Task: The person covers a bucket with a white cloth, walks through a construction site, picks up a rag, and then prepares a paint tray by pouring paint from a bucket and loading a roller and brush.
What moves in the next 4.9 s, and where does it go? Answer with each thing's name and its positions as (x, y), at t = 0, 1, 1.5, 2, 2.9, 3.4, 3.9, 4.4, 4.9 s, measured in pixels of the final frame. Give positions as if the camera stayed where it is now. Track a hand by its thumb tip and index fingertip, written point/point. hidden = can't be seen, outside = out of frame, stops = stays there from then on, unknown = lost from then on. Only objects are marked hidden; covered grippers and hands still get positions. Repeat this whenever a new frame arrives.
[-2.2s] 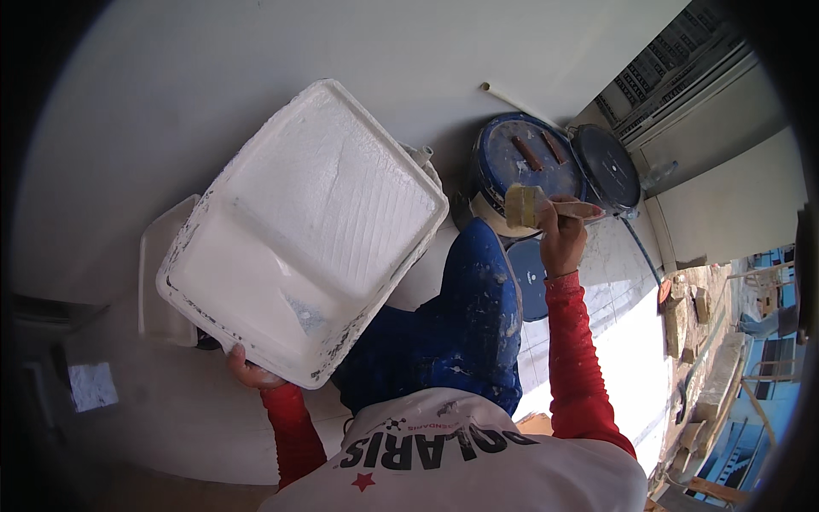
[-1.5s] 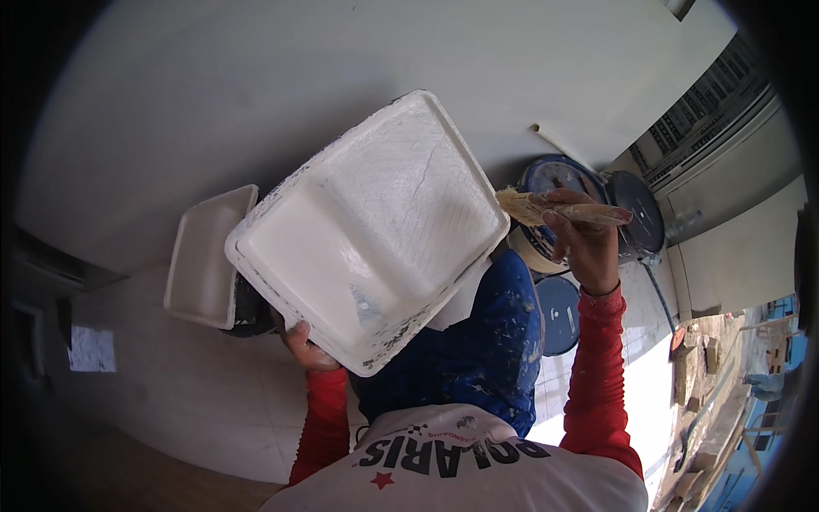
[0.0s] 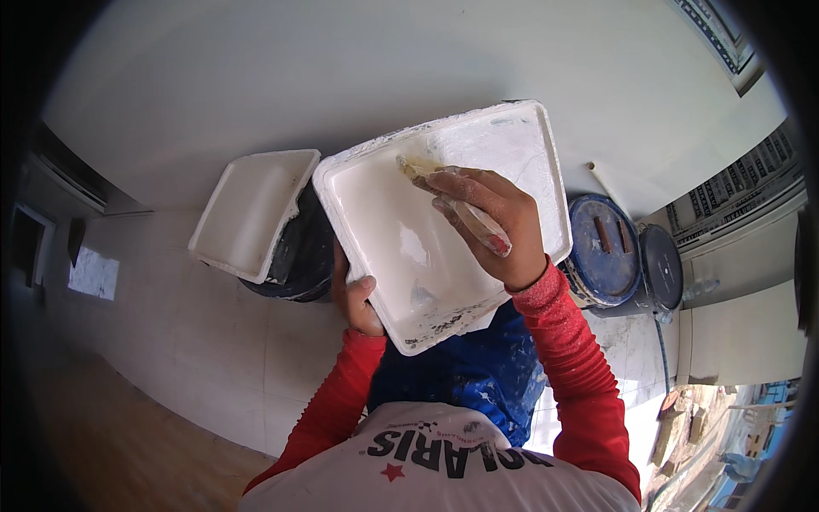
paint-coated roller tray: (442, 220) (458, 207) (453, 210) (436, 205) (464, 208) (524, 163) (543, 141) (534, 149) (542, 157)
paintbrush with red-tipped handle: (454, 202) (424, 259) (447, 208) (456, 164) (425, 254) (521, 187) (491, 161) (619, 196) (603, 185)
left hand: (365, 278)/(362, 225) (375, 273)/(376, 215) (370, 269)/(369, 206) (379, 284)/(356, 217) (375, 280)/(363, 211) (430, 186)/(428, 127) (445, 169)/(447, 111) (445, 178)/(443, 123) (437, 190)/(440, 145)
right hand: (447, 216)/(438, 181) (433, 257)/(405, 238) (452, 221)/(428, 185) (438, 167)/(443, 137) (429, 266)/(411, 239) (511, 198)/(510, 176) (491, 167)/(481, 139) (621, 196)/(623, 184) (591, 189)/(605, 176)

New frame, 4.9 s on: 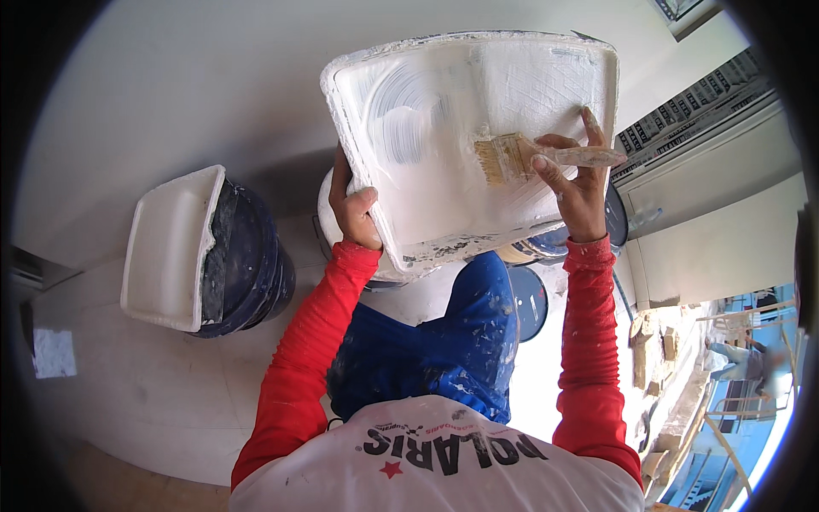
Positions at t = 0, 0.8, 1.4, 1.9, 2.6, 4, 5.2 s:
paint-coated roller tray: (473, 134) (456, 144) (455, 174) (457, 177) (474, 137) (479, 141) (486, 135)
paintbrush with red-tipped handle: (544, 156) (483, 224) (472, 244) (472, 215) (459, 172) (435, 159) (439, 193)
left hand: (364, 190)/(358, 138) (367, 190)/(354, 142) (379, 203)/(362, 155) (366, 118)/(369, 120) (344, 115)/(347, 86) (361, 168)/(339, 92) (348, 143)/(335, 82)
right hand: (533, 163)/(544, 146) (474, 226)/(480, 212) (465, 248)/(472, 236) (462, 218)/(469, 203) (446, 174)/(453, 150) (423, 166)/(431, 155) (432, 199)/(426, 178)

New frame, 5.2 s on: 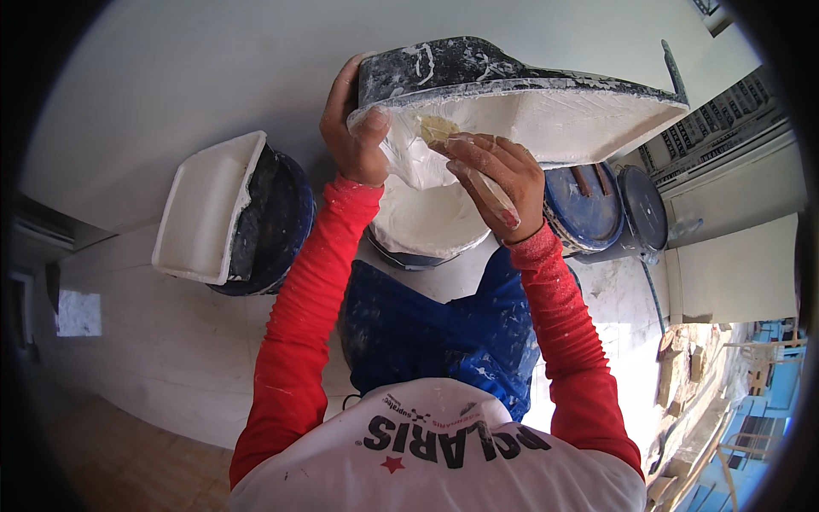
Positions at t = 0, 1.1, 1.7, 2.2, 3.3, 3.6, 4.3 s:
paint-coated roller tray: (509, 109) (495, 89) (495, 96) (503, 93) (515, 87) (518, 93) (515, 104)
paintbrush with red-tipped handle: (467, 166) (446, 112) (437, 149) (489, 148) (462, 139) (440, 135) (444, 145)
left hand: (373, 109)/(367, 58) (341, 77)/(360, 51) (353, 84)/(364, 49) (373, 90)/(372, 45) (398, 114)/(382, 49) (396, 138)/(379, 52) (409, 158)/(379, 64)
right hand: (461, 172)/(454, 150) (417, 107)/(424, 80) (429, 159)/(420, 138) (468, 143)/(463, 118) (466, 145)/(454, 124) (443, 140)/(437, 119) (429, 148)/(427, 133)

